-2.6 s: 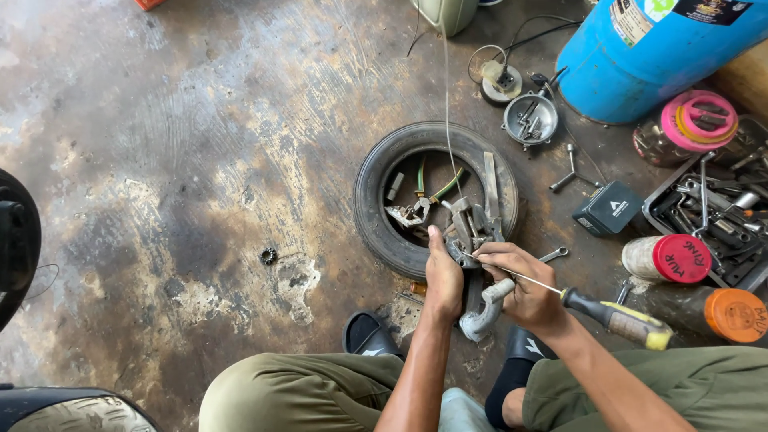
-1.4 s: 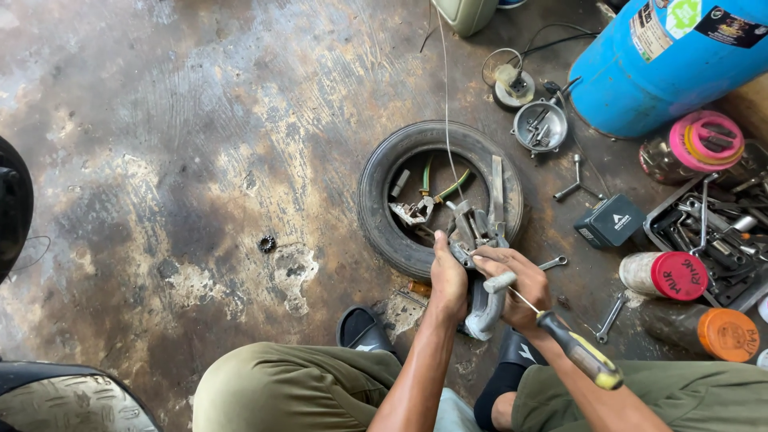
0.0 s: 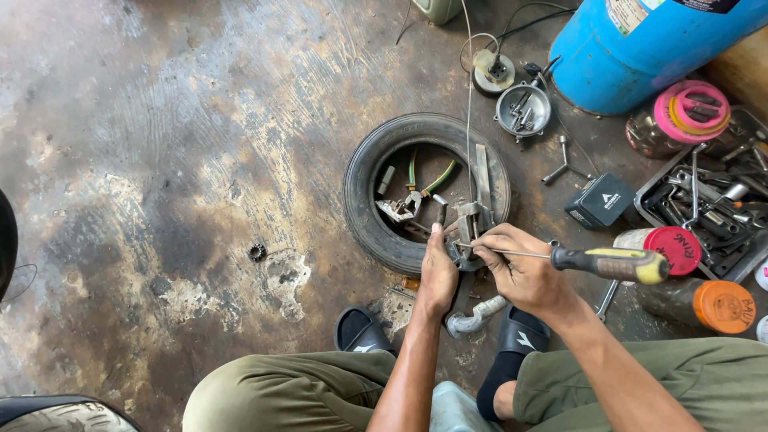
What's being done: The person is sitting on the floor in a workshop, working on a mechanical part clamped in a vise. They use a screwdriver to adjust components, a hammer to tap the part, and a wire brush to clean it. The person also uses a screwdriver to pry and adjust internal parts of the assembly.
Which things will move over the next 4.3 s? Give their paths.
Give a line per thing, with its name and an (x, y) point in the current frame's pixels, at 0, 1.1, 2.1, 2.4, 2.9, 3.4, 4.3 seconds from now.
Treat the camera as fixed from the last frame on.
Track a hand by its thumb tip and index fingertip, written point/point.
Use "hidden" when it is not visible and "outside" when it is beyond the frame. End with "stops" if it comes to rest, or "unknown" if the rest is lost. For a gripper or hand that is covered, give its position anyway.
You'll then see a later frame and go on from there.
yellow and black screwdriver: (566, 259) (566, 254) (549, 321) (571, 260) (549, 296) (635, 246) (566, 172)
metal brake pedal assembly with cable: (464, 251) (471, 257) (463, 249) (464, 254) (460, 243) (420, 233) (394, 215)
left hand: (447, 212)/(459, 215) (449, 221)/(467, 223) (434, 218)/(453, 229) (444, 210)/(456, 219) (429, 218)/(450, 232) (388, 202)/(414, 211) (404, 194)/(373, 188)
right hand: (479, 247)/(474, 249) (483, 256)/(479, 262) (467, 261)/(462, 258) (474, 255)/(470, 255) (467, 251)/(459, 251) (523, 222)/(509, 225) (509, 229)/(501, 225)

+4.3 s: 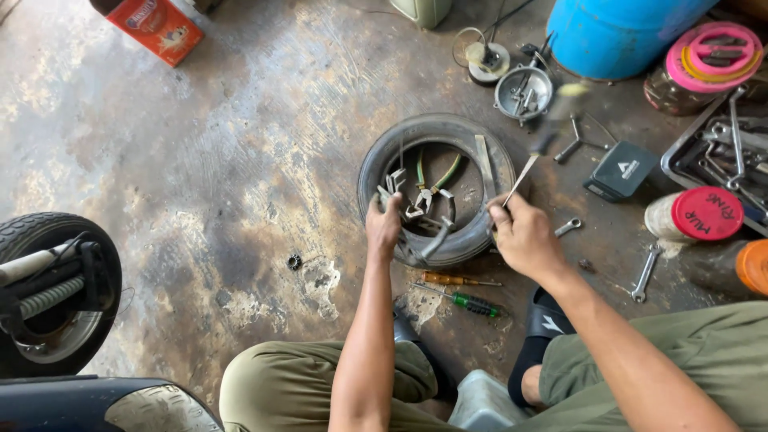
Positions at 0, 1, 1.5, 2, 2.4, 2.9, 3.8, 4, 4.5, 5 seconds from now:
yellow and black screwdriver: (540, 146) (425, 185) (559, 232) (539, 260) (528, 252) (568, 217) (535, 214) (530, 211) (529, 219) (526, 232)
metal brake pedal assembly with cable: (400, 216) (406, 214) (418, 213) (428, 213) (432, 211) (446, 220) (475, 235) (471, 233) stops
left hand: (402, 195)/(379, 194) (384, 205)/(399, 206) (386, 194)/(415, 179) (404, 199)/(412, 182) (410, 200)/(420, 180) (411, 196)/(444, 178) (466, 197)/(486, 210) stops
right hand: (494, 211)/(488, 209) (478, 216)/(469, 209) (482, 220)/(476, 219) (458, 248)/(462, 234) (452, 232)/(466, 223) (473, 227)/(473, 203) (464, 223)/(460, 221) (463, 223)/(461, 221) (457, 223)/(455, 221) (454, 228)/(449, 230)

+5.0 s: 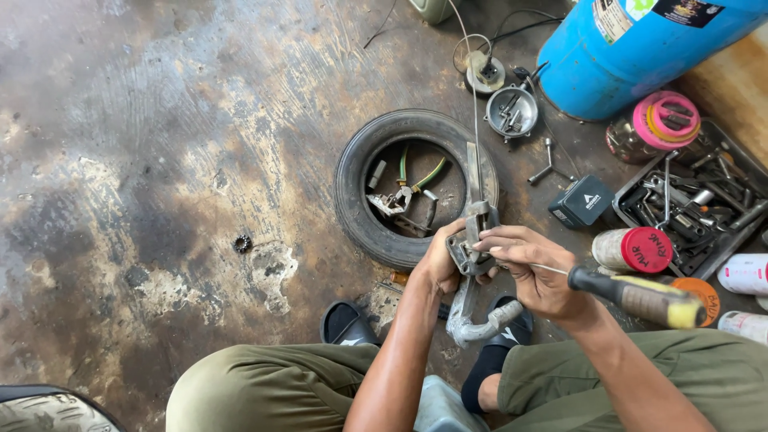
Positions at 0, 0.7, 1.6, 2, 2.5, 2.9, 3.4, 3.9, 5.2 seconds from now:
yellow and black screwdriver: (581, 277) (585, 271) (589, 260) (586, 263) (591, 261) (640, 259) (546, 336) (530, 338) (525, 306)
metal brake pedal assembly with cable: (469, 254) (471, 255) (470, 255) (469, 254) (470, 254) (465, 237) (458, 228) (457, 227) (442, 226)
left hand: (474, 212)/(486, 234) (473, 217)/(486, 237) (472, 213)/(486, 231) (472, 213)/(487, 231) (470, 212)/(490, 227) (443, 200)/(468, 198) (424, 204)/(455, 192) (431, 203)/(453, 191) (417, 191)/(415, 189)
right hand: (495, 256)/(485, 256) (497, 253)/(490, 251) (496, 249)/(491, 247) (497, 248)/(492, 246) (499, 248)/(494, 246) (534, 244)/(523, 242) (477, 277)/(472, 273) (474, 284)/(472, 268) (479, 257)/(475, 253)

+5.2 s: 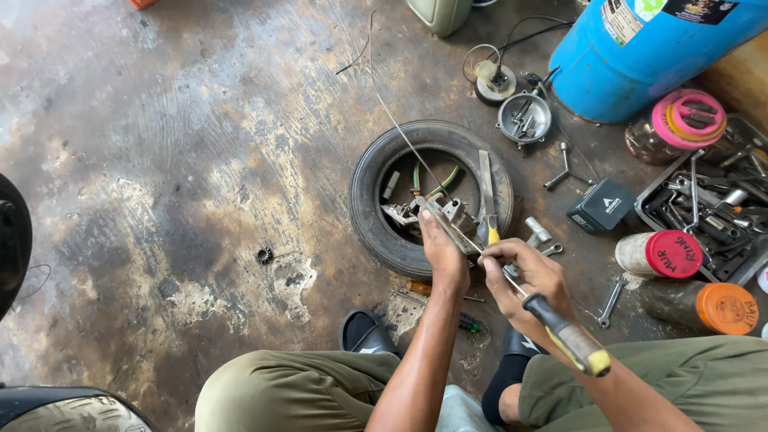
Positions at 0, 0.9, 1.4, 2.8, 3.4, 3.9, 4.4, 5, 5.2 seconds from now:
yellow and black screwdriver: (536, 306) (515, 316) (515, 316) (504, 330) (497, 327) (527, 325) (533, 333) (535, 334) (547, 336)
left hand: (426, 197)/(426, 196) (429, 214)/(435, 200) (423, 219)/(432, 204) (425, 216)/(430, 201) (433, 214)/(436, 203) (424, 218)/(445, 212) (414, 220)/(431, 206) stops
right hand: (489, 259)/(484, 256) (471, 264)/(480, 275) (469, 265)/(483, 279) (470, 280)/(478, 277) (475, 285)/(477, 271) (477, 282)/(483, 272) (482, 291)/(486, 283) (475, 284)/(479, 296) (486, 279)/(488, 294)

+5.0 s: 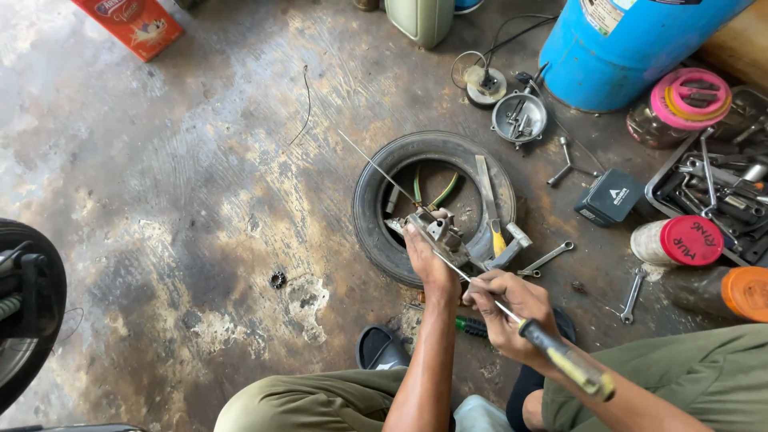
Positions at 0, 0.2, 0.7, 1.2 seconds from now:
yellow and black screwdriver: (532, 331) (542, 333) (547, 293) (565, 279)
left hand: (410, 228)/(426, 220) (408, 226)/(426, 216) (399, 235)/(425, 214) (421, 242)/(444, 207)
right hand: (469, 286)/(474, 298) (478, 281)/(481, 295) (488, 255)/(482, 263) (510, 242)/(480, 256)

